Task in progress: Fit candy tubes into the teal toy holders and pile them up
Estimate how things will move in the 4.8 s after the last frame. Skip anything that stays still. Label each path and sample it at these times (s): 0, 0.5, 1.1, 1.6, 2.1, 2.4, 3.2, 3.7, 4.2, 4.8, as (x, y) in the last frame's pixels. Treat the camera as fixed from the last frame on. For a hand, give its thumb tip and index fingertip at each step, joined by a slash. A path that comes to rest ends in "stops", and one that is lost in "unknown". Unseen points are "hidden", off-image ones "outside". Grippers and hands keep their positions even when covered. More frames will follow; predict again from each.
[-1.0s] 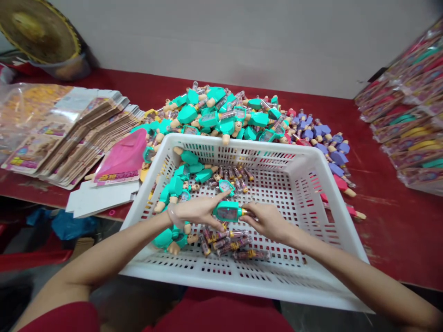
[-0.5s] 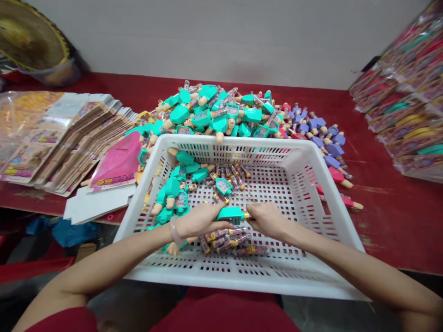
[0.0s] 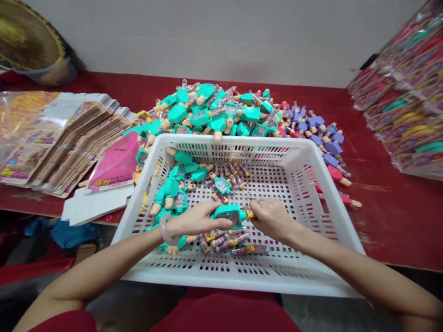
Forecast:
teal toy holder: (227, 217) (230, 231) (226, 215) (226, 211) (225, 209) (227, 219) (228, 215) (228, 216) (224, 209) (223, 217)
left hand: (234, 224)/(228, 222) (238, 241)/(230, 238) (234, 221)/(227, 225) (230, 221)/(225, 216) (227, 218)/(225, 212) (225, 223)/(225, 214) (228, 226)/(226, 216) (227, 226)/(227, 213) (228, 222)/(223, 214) (229, 230)/(225, 222)
right hand: (254, 211)/(254, 214) (251, 226)/(251, 229) (247, 218)/(242, 209) (241, 216)/(242, 217) (242, 214)/(240, 210) (240, 216)/(245, 231) (243, 225)/(244, 221) (243, 222)/(240, 216) (243, 217)/(240, 212) (245, 226)/(246, 225)

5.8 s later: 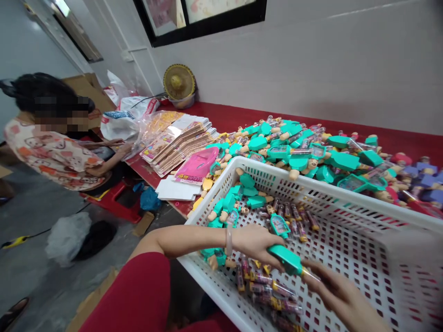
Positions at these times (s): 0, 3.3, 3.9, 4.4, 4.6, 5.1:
teal toy holder: (284, 258) (284, 258) (282, 256) (282, 252) (282, 246) (299, 257)
clear candy tube with yellow cap: (312, 277) hidden (310, 281) (312, 272) (313, 264) (327, 241)
left hand: (286, 273)/(280, 257) (291, 276)/(273, 259) (283, 272)/(276, 252) (283, 264)/(281, 248) (287, 261)/(277, 246) (298, 268)/(302, 263)

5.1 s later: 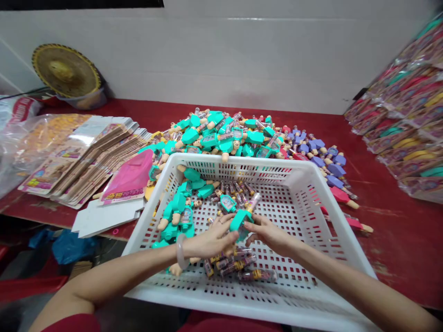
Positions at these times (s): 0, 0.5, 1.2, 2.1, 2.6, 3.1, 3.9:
teal toy holder: (240, 224) (256, 229) (253, 239) (253, 236) (253, 236) (254, 236) (254, 242)
clear candy tube with yellow cap: (254, 202) (233, 231) (234, 243) (229, 232) (232, 237) (233, 236) (233, 240)
left hand: (240, 233)/(244, 227) (239, 242)/(238, 230) (240, 252)/(237, 243) (239, 242)/(238, 241) (235, 245)/(239, 236) (234, 241)/(238, 230) (236, 247)/(238, 235)
right hand: (244, 224)/(239, 221) (254, 232)/(248, 223) (249, 249)/(246, 238) (249, 242)/(244, 229) (250, 243)/(246, 234) (249, 243)/(248, 237) (248, 244)/(246, 243)

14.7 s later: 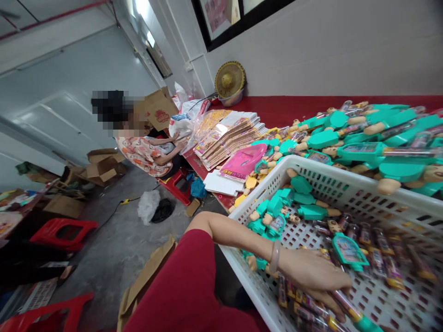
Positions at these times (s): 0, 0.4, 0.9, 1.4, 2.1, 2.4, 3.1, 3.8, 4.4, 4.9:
teal toy holder: hidden hidden (388, 311) (373, 324) (352, 313) (357, 293) (370, 314) (373, 290) outside (379, 316)
clear candy tube with yellow cap: (345, 303) (364, 291) hidden hidden outside outside outside outside outside outside
left hand: (353, 312)/(341, 295) (370, 306)/(367, 251) outside outside (341, 304)/(352, 303) (370, 313)/(344, 288) outside/(362, 324) (398, 304)/(374, 301) outside (396, 331)/(385, 310)

